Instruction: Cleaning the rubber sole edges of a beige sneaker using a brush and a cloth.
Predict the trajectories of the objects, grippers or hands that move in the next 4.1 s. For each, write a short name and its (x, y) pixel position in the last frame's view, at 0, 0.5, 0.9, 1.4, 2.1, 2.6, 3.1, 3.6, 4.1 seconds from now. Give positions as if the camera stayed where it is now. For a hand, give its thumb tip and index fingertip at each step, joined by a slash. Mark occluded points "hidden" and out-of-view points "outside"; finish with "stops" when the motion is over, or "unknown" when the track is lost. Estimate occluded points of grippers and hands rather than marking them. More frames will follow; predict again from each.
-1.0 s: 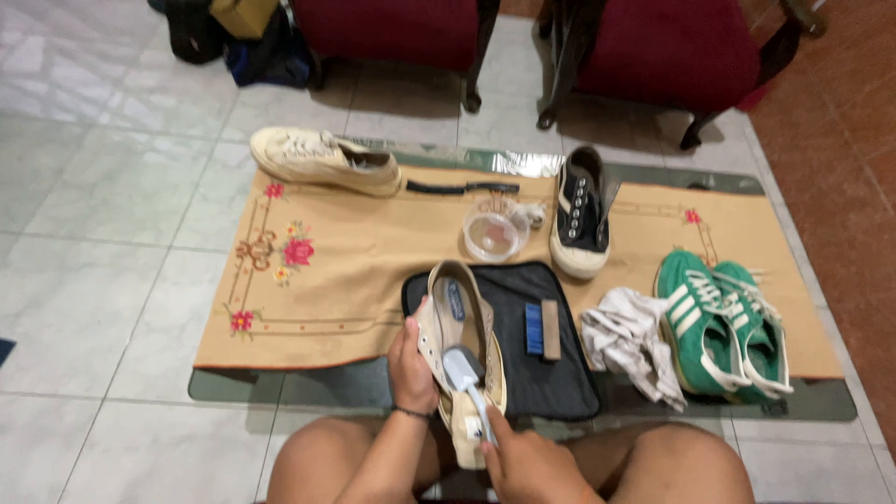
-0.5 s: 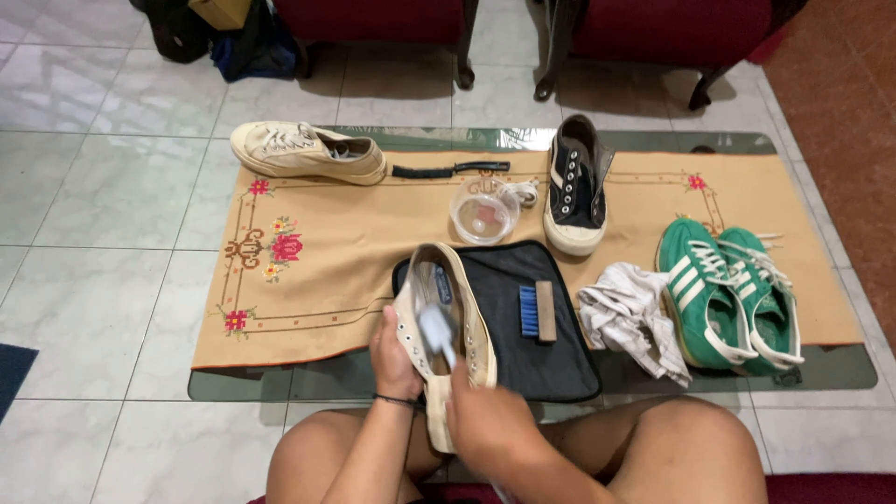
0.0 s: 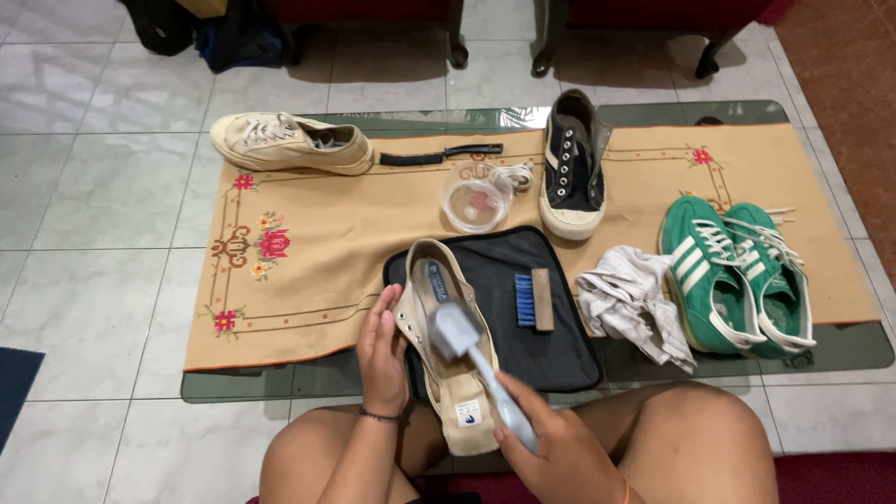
beige sneaker without laces: (448, 343) (439, 340) (427, 338) (439, 338) (428, 329) (427, 372) (438, 331) stops
long-handled light blue brush: (484, 371) (573, 299) (566, 295) (573, 311) stops
crumpled white cloth: (630, 302) (630, 302) (630, 302) (623, 290) (660, 304) (415, 271) (397, 267) (401, 322) (398, 270)
left hand: (387, 314)/(392, 290) (401, 340)/(399, 321) (387, 337)/(382, 318) (420, 345)/(402, 315) (391, 330)/(395, 315) (383, 298)/(395, 278) (389, 300)/(406, 286) (373, 307)/(393, 286) (381, 306)/(405, 291)
right hand: (499, 432)/(496, 373) (579, 340)/(590, 328) (573, 329)/(589, 309) (598, 325)/(636, 285) (679, 317)/(694, 317) (424, 289)/(436, 246) (407, 293)/(397, 264) (407, 350)/(404, 339) (378, 284)/(390, 274)

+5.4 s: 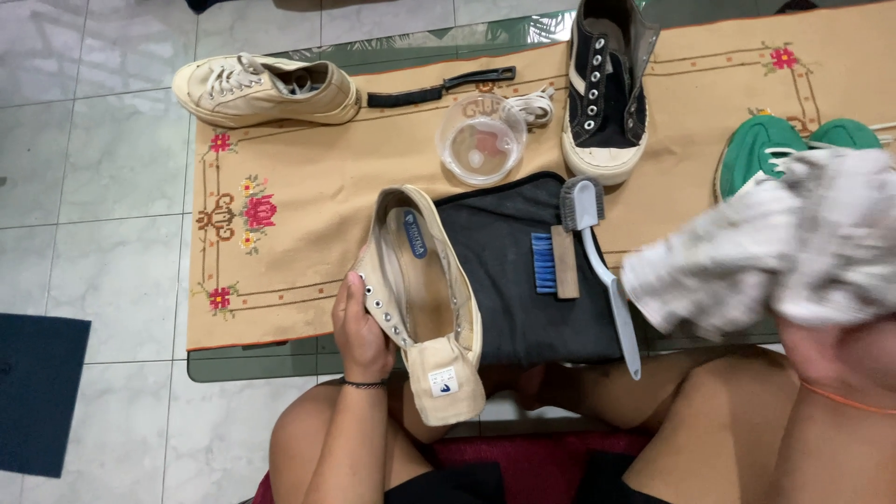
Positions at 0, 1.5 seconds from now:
beige sneaker without laces: (424, 297) (439, 321)
long-handled light blue brush: (605, 273) (636, 257)
crumpled white cloth: (770, 252) (682, 236)
left hand: (349, 275)/(371, 254) (402, 301)/(413, 290)
right hand: (888, 241)/(847, 173) (649, 287)/(664, 272)

